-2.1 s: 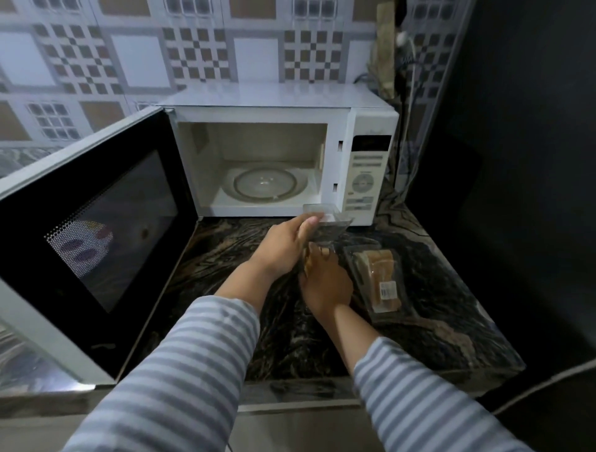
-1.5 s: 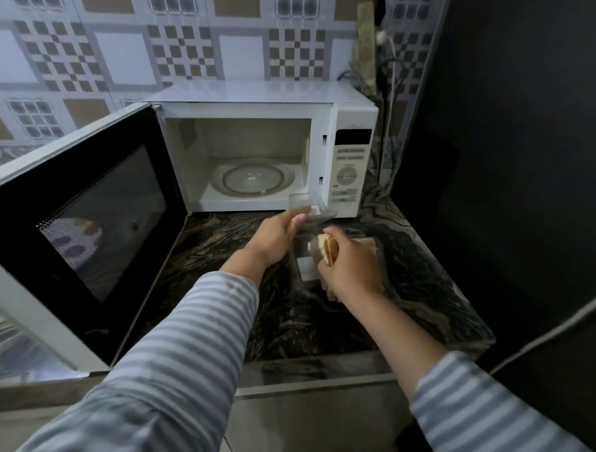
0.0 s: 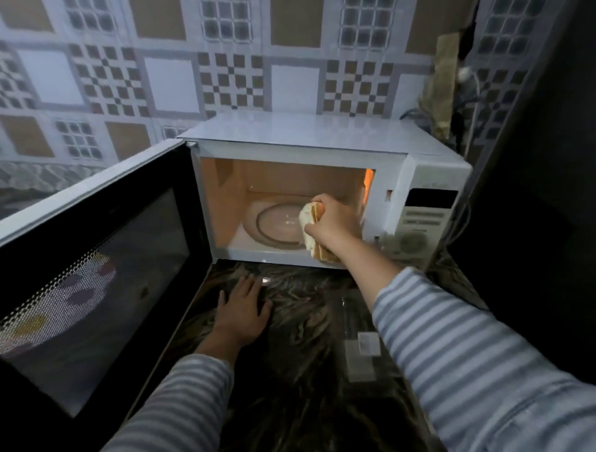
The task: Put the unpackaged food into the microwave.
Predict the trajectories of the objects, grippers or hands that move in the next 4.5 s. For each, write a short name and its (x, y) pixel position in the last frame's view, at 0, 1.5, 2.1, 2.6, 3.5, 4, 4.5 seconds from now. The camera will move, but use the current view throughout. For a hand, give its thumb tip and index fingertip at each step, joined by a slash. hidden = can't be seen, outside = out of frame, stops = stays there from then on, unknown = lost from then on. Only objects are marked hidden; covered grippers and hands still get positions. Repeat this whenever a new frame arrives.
triangular sandwich: (316, 231) (272, 214) stops
triangular sandwich: (443, 383) (443, 383) (443, 383) (443, 383) (443, 383) (421, 351) (509, 394)
clear plastic sandwich box: (451, 400) (451, 400) (451, 400) (455, 400) (473, 384) (468, 335) (459, 363)
left hand: (272, 297)/(259, 274) (309, 319)/(301, 292) outside/(419, 401) outside/(441, 403) (470, 399)/(477, 372) (468, 319)/(469, 309) (455, 332)/(456, 316)
right hand: (306, 221)/(310, 199) (362, 295)/(358, 274) outside/(461, 432) (469, 442)/(462, 443) (506, 441)/(489, 392) (420, 350)/(426, 319) (505, 405)/(508, 360)

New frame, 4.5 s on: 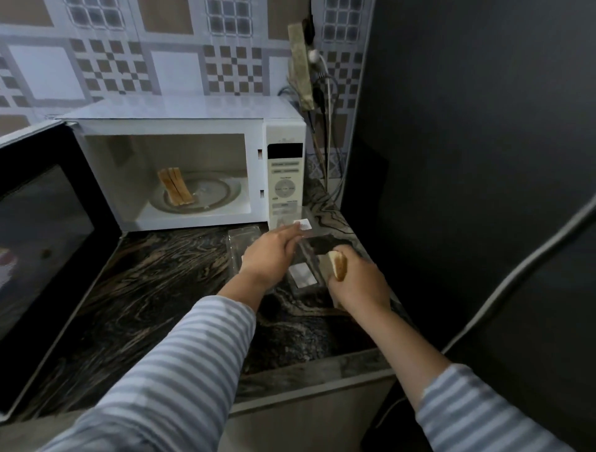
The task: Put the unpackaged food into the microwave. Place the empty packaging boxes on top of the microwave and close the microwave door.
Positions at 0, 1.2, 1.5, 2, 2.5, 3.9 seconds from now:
triangular sandwich: (336, 267) (253, 214) (221, 201) (205, 180) stops
clear plastic sandwich box: (241, 248) (241, 248) (241, 248) (241, 248) (241, 248) (241, 271)
clear plastic sandwich box: (305, 256) (292, 262) stops
left hand: (299, 235)/(304, 228) (196, 260)/(192, 242) (189, 260)/(173, 243) (189, 256)/(174, 239) (189, 257)/(173, 239) (231, 295)/(229, 271)
right hand: (331, 273)/(334, 246) (236, 207)/(242, 185) (206, 194)/(209, 176) (195, 175)/(201, 164) (189, 174)/(199, 150) (257, 291)/(257, 274)

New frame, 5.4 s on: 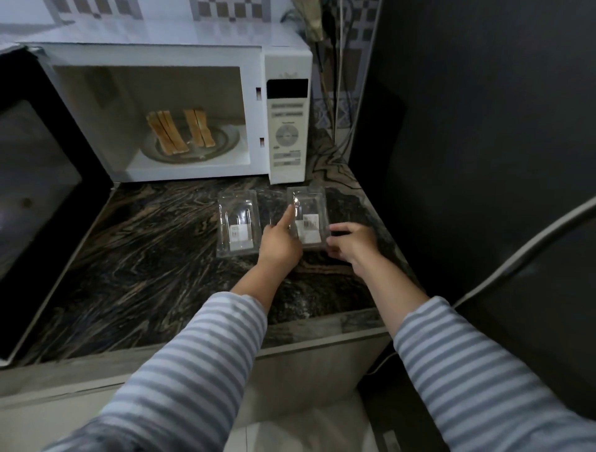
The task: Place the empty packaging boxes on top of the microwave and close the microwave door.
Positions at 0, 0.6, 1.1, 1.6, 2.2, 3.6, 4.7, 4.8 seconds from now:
clear plastic sandwich box: (238, 224) (238, 224) (242, 223) (242, 216) (140, 89) (139, 17) (130, 4) (130, 4)
clear plastic sandwich box: (308, 219) (307, 226) (306, 224) (300, 213) (237, 80) (201, 14) (200, 2) (200, 2)
white microwave door with dark window: (33, 182) (33, 182) (33, 182) (33, 182) (33, 182) (33, 182) (33, 210) (35, 206)
left hand: (295, 238)/(290, 203) (299, 255)/(290, 223) (274, 212)/(266, 200) (258, 218)/(240, 185) (166, 89)/(118, 19) outside outside outside
right hand: (328, 243)/(327, 230) (328, 257)/(324, 230) (312, 212)/(326, 186) (287, 217)/(299, 186) (206, 82)/(220, 20) outside outside outside

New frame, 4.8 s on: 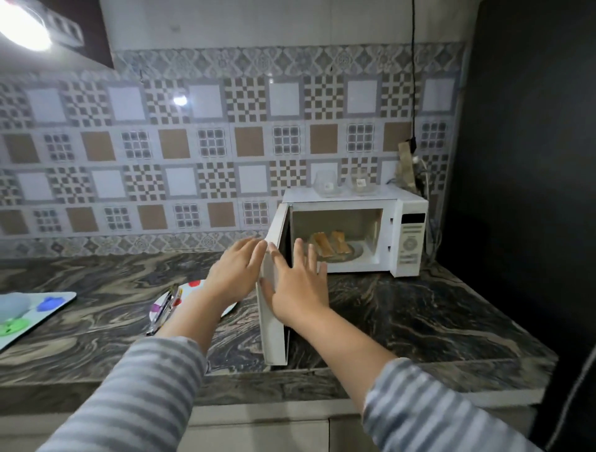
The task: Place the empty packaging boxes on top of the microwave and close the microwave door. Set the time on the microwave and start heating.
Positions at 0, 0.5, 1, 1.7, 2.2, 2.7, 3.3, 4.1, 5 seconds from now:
white microwave door with dark window: (277, 280) (302, 277) (333, 259) (331, 243) (327, 243) (329, 239) (335, 236) stops
left hand: (263, 243)/(263, 237) (309, 255)/(309, 235) (381, 234)/(377, 214) (399, 247)/(382, 207) (392, 267)/(372, 224) (387, 264)/(371, 223) (385, 272)/(374, 243) (398, 292)/(381, 278) (396, 291)/(381, 279)
right hand: (264, 276)/(271, 240) (310, 268)/(324, 235) (387, 248)/(401, 214) (397, 228)/(407, 199) (395, 247)/(395, 225) (392, 252)/(396, 226) (403, 273)/(406, 248) (408, 275)/(411, 254) (406, 276)/(406, 260)

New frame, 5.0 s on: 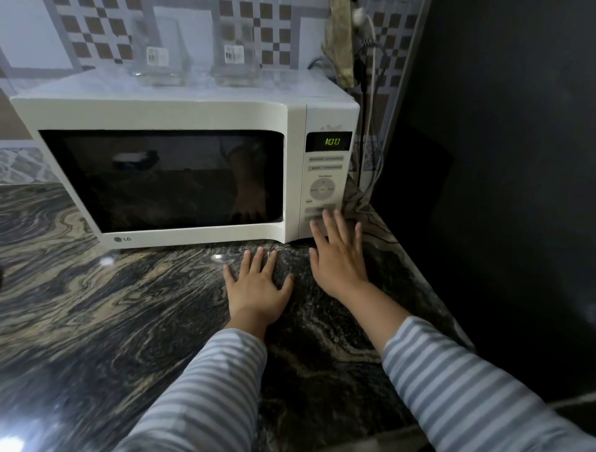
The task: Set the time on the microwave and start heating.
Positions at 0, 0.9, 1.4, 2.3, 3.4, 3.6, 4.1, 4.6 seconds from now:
left hand: (291, 270)/(273, 245) (280, 272)/(269, 251) (281, 272)/(270, 251) (288, 270)/(273, 245) (302, 205)/(279, 160) (297, 197)/(279, 150) (294, 199)/(284, 144) (297, 211)/(279, 155)
right hand: (310, 245)/(314, 215) (304, 271)/(309, 250) (304, 271)/(309, 250) (316, 240)/(327, 208) (322, 215)/(318, 148) (318, 202)/(311, 131) (316, 201)/(311, 131) (330, 187)/(308, 129)

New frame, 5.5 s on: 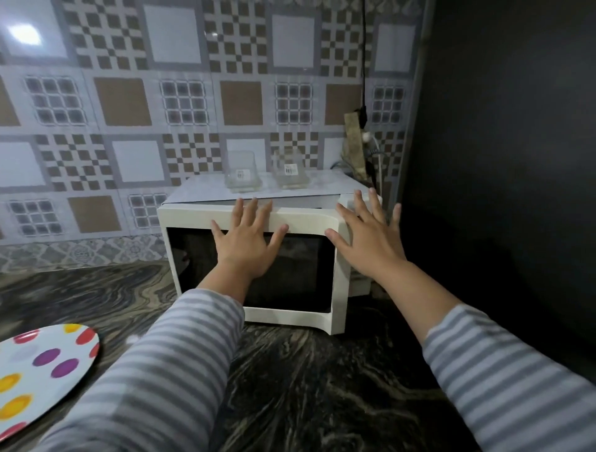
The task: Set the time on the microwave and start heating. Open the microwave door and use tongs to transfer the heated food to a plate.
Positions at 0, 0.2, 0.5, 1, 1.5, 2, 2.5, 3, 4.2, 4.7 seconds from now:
white microwave door with dark window: (253, 269) (247, 280) (229, 306) (168, 343) (167, 332) stops
white polka-dot plate: (33, 375) (33, 375) (33, 375) (33, 375) (33, 375) (33, 375) (64, 376) outside outside outside
left hand: (283, 223)/(268, 199) (273, 233)/(260, 208) (238, 253)/(230, 223) (115, 354)/(125, 297) outside outside outside outside unknown
right hand: (328, 228)/(338, 201) (319, 248)/(336, 212) (270, 293)/(283, 242) (89, 401)/(111, 316) outside (24, 397)/(62, 358) (47, 386)/(79, 356) outside/(37, 412) unknown

